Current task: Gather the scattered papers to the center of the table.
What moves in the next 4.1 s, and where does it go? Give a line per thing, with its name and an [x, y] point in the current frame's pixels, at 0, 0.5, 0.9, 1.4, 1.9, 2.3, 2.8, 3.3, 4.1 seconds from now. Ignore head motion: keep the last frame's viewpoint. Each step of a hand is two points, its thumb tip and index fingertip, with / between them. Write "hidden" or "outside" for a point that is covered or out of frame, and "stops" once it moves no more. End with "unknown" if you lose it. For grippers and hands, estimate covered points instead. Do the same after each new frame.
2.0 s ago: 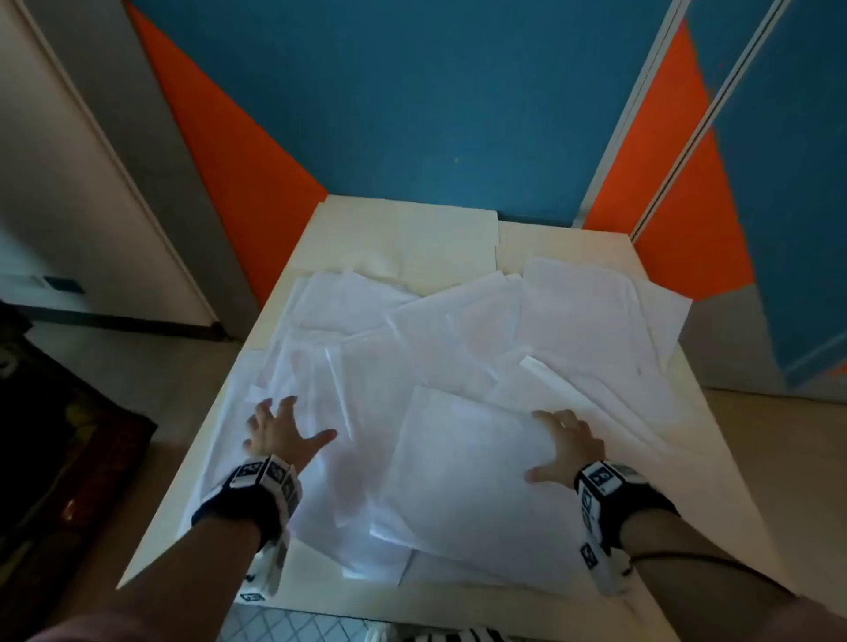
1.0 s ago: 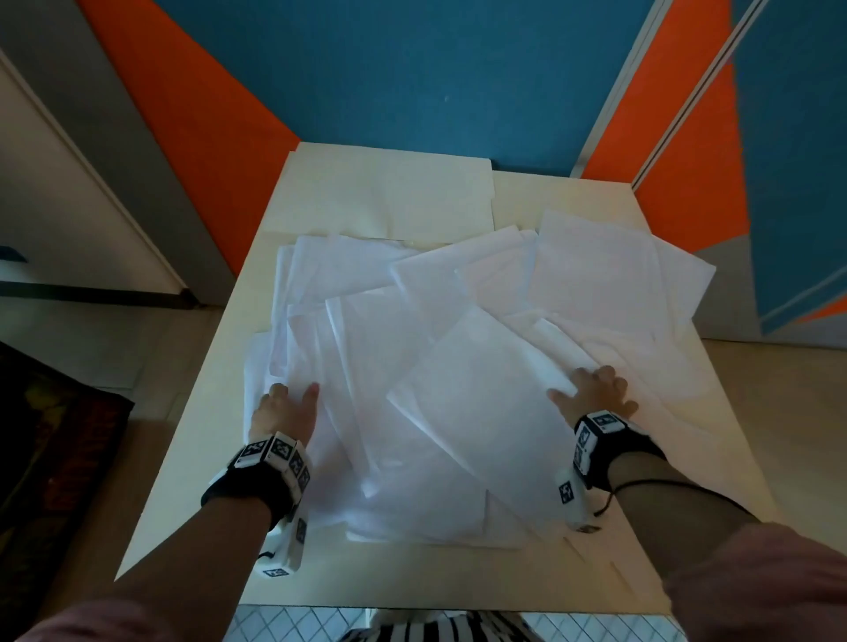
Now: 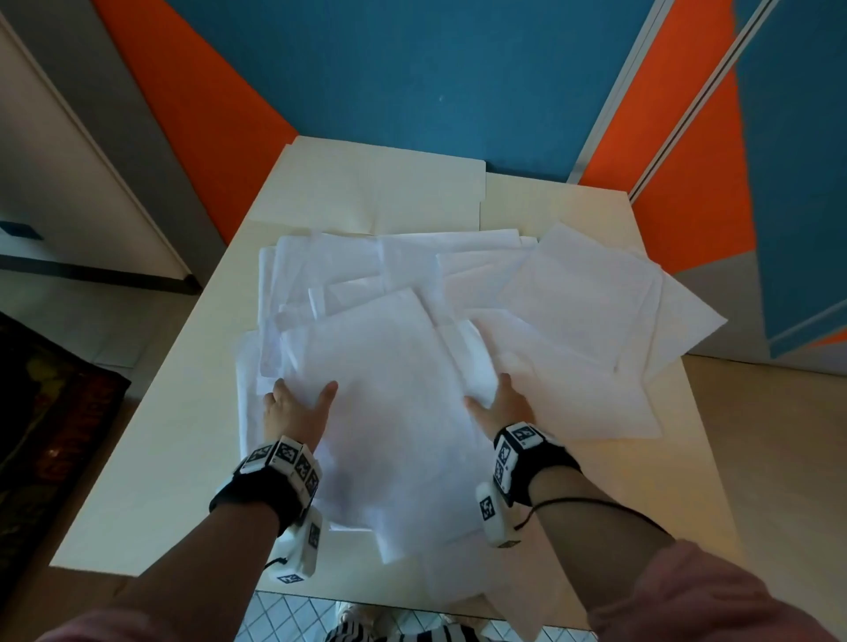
stack of white paper sheets: [430, 377] [432, 385] [426, 383] [434, 381] [441, 376] [462, 370] stops
left hand: [331, 385]/[281, 384] [335, 396]/[291, 389] [291, 390]/[236, 393] [329, 393]/[276, 385] [359, 392]/[297, 361] [384, 392]/[353, 376] [386, 389]/[343, 375] [382, 390]/[343, 377] [359, 383]/[338, 376]
right hand: [466, 397]/[493, 382] [520, 410]/[538, 401] [539, 400]/[557, 399] [557, 394]/[567, 391] [570, 367]/[583, 348] [538, 370]/[532, 357] [557, 379]/[560, 368] [606, 367]/[665, 343] [573, 335]/[544, 308]

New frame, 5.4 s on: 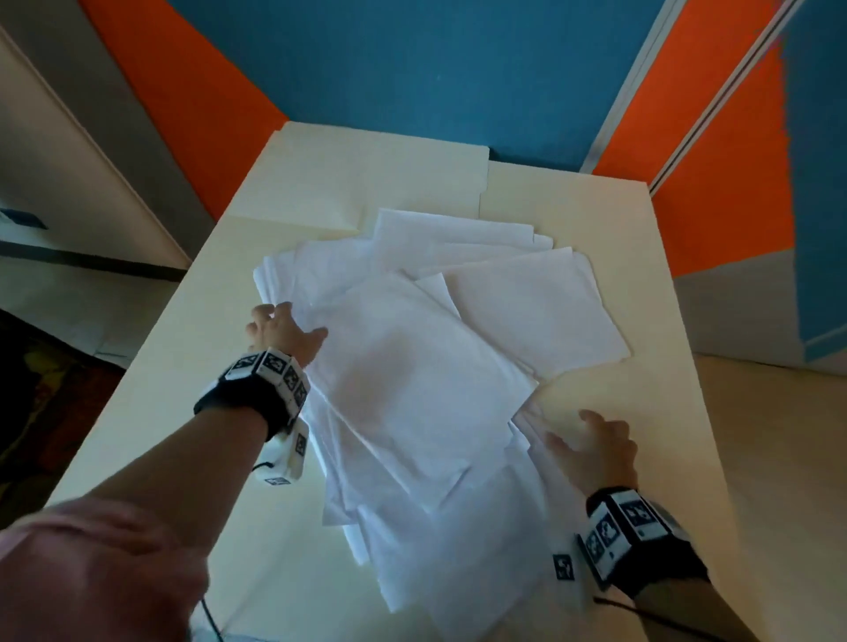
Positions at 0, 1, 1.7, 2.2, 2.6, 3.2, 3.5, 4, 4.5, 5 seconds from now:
stack of white paper sheets: [430, 384] [430, 370] [429, 372] [427, 369] [428, 372] [423, 377] [417, 375] [417, 369] [414, 374] [414, 381]
left hand: [322, 329]/[285, 306] [333, 276]/[302, 263] [316, 371]/[257, 350] [322, 357]/[263, 334] [327, 387]/[276, 372] [331, 382]/[280, 364] [330, 380]/[281, 363] [305, 325]/[295, 353] [330, 363]/[287, 351] [320, 345]/[297, 341]
right hand: [547, 435]/[578, 415] [568, 467]/[621, 488] [544, 352]/[538, 335] [511, 384]/[523, 406] [522, 361]/[545, 322] [518, 340]/[529, 325] [615, 231]/[620, 228] [480, 331]/[484, 323] [553, 306]/[567, 290] [547, 322]/[546, 348]

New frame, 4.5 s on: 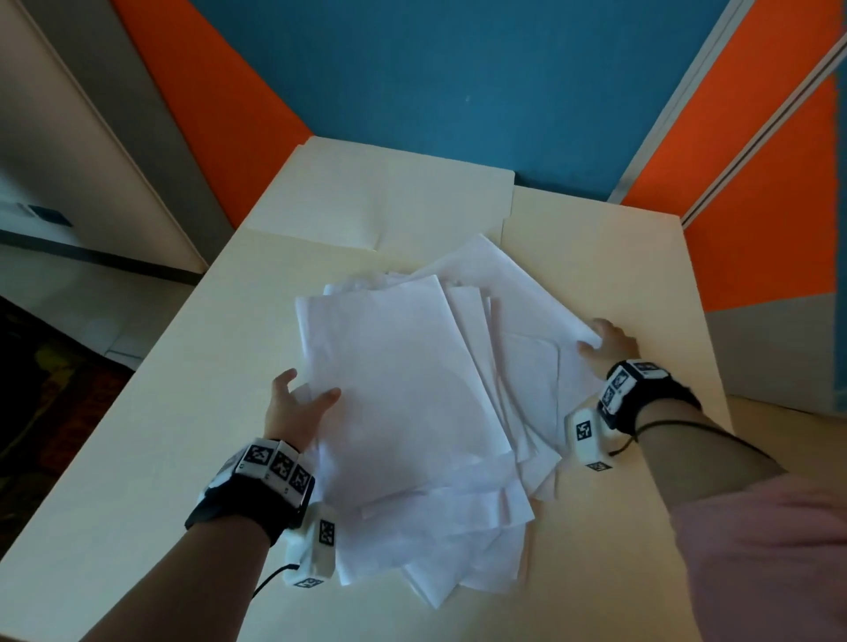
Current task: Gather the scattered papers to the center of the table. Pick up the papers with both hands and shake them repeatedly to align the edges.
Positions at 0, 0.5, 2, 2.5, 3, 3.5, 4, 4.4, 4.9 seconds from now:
stack of white paper sheets: [423, 408] [424, 416] [421, 412] [456, 191] [437, 275] [442, 278] [423, 315] [412, 409] [410, 414]
left hand: [336, 392]/[293, 375] [327, 372]/[303, 365] [353, 411]/[355, 399] [363, 271]/[357, 255] [360, 315]/[351, 274] [362, 287]/[352, 257] [359, 309]/[363, 306] [358, 370]/[351, 373] [354, 378]/[337, 355]
right hand: [577, 345]/[592, 327] [571, 363]/[567, 390] [496, 412]/[502, 387] [548, 250]/[597, 245] [499, 336]/[522, 296] [509, 319]/[527, 283] [507, 330]/[542, 293] [494, 407]/[517, 379] [503, 385]/[519, 380]

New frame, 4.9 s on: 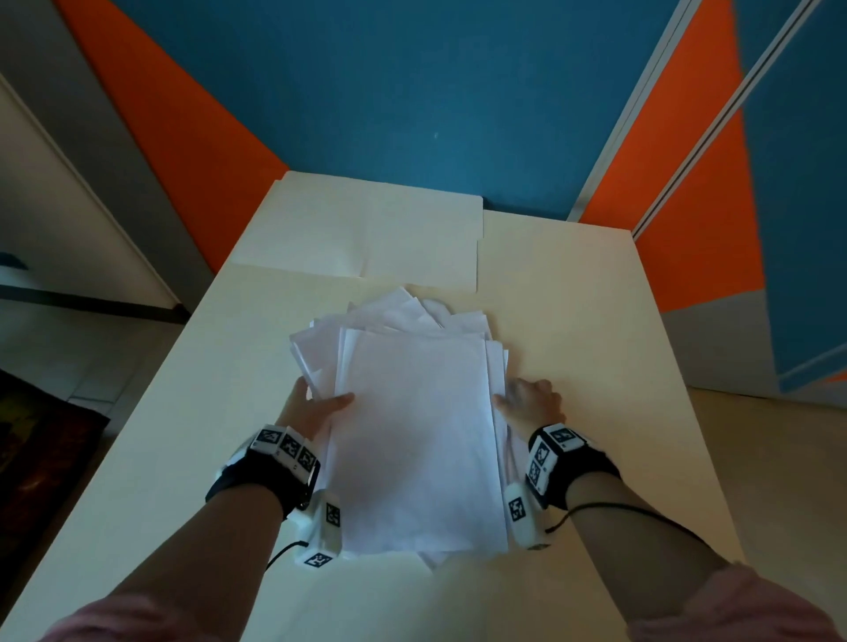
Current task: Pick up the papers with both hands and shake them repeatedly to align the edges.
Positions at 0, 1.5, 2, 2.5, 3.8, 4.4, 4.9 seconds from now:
stack of white paper sheets: [410, 430] [413, 292] [414, 349] [404, 428] [413, 432] [405, 272] [392, 251]
left hand: [354, 400]/[335, 380] [361, 310]/[354, 296] [351, 325]/[347, 320] [351, 394]/[333, 405] [363, 414]/[357, 398] [337, 295]/[320, 306] [348, 302]/[355, 313]
right hand: [494, 395]/[507, 389] [508, 301]/[501, 299] [525, 314]/[520, 299] [516, 427]/[517, 429] [494, 393]/[517, 384] [499, 313]/[512, 281] [482, 409]/[459, 355]

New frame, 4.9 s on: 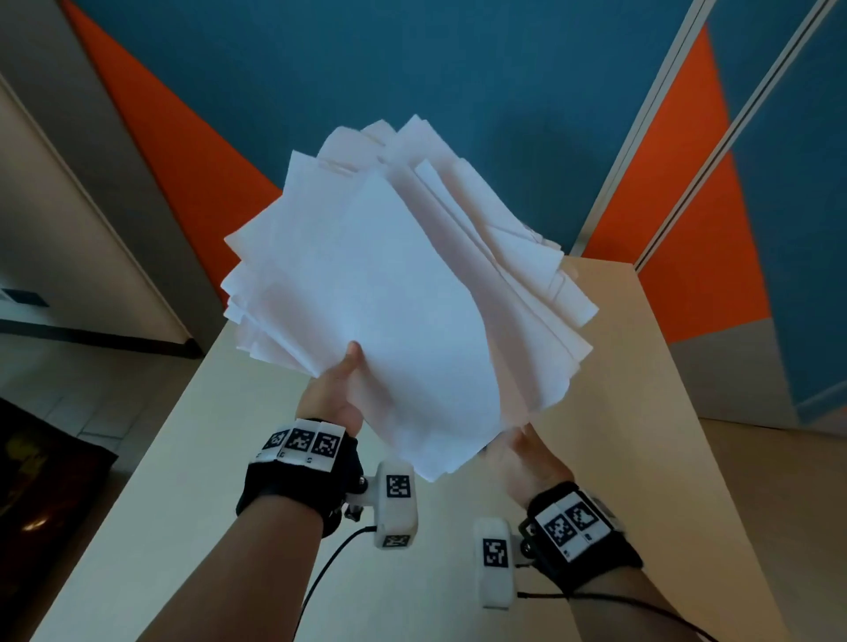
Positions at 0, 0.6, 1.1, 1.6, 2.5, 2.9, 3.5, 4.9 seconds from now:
stack of white paper sheets: [404, 291] [456, 371] [469, 331] [454, 357] [453, 347] [456, 313] [447, 356] [428, 359]
left hand: [361, 340]/[367, 350] [275, 353]/[319, 350] [363, 378]/[351, 344] [345, 370]/[337, 356] [374, 379]/[354, 372] [364, 342]/[364, 339] [370, 388]/[365, 354] [361, 377]/[359, 354]
right hand: [495, 447]/[470, 392] [537, 399]/[545, 371] [547, 388]/[560, 365] [526, 377]/[548, 375] [526, 384]/[542, 352] [519, 339]/[544, 327] [517, 377]/[536, 346] [465, 292]/[456, 285]

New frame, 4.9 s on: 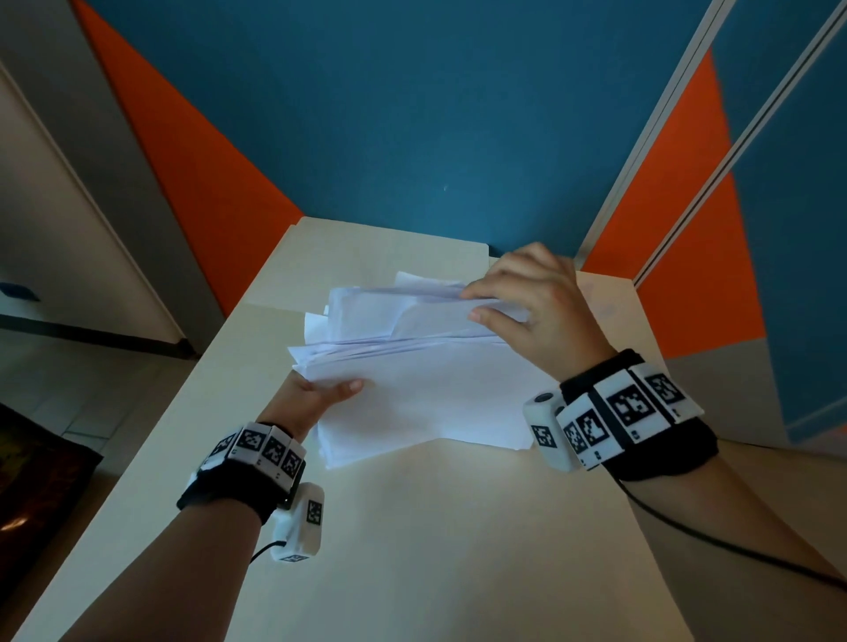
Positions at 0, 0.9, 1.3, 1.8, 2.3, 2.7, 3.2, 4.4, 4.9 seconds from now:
stack of white paper sheets: [430, 371] [459, 368] [437, 433] [427, 476] [414, 469] [430, 300] [420, 346] [421, 349] [431, 341]
left hand: [360, 386]/[359, 363] [365, 372]/[367, 373] [348, 402]/[349, 407] [329, 428]/[323, 438] [331, 444]/[333, 435] [332, 351]/[333, 342] [350, 375]/[339, 346] [349, 362]/[345, 347] [345, 324]/[328, 287]
right hand: [471, 305]/[462, 298] [591, 268]/[579, 266] [562, 342]/[555, 340] [580, 449]/[581, 453] [509, 451]/[524, 431] [521, 359]/[533, 353] [501, 369]/[510, 352] [493, 383]/[511, 351] [512, 376]/[518, 366]

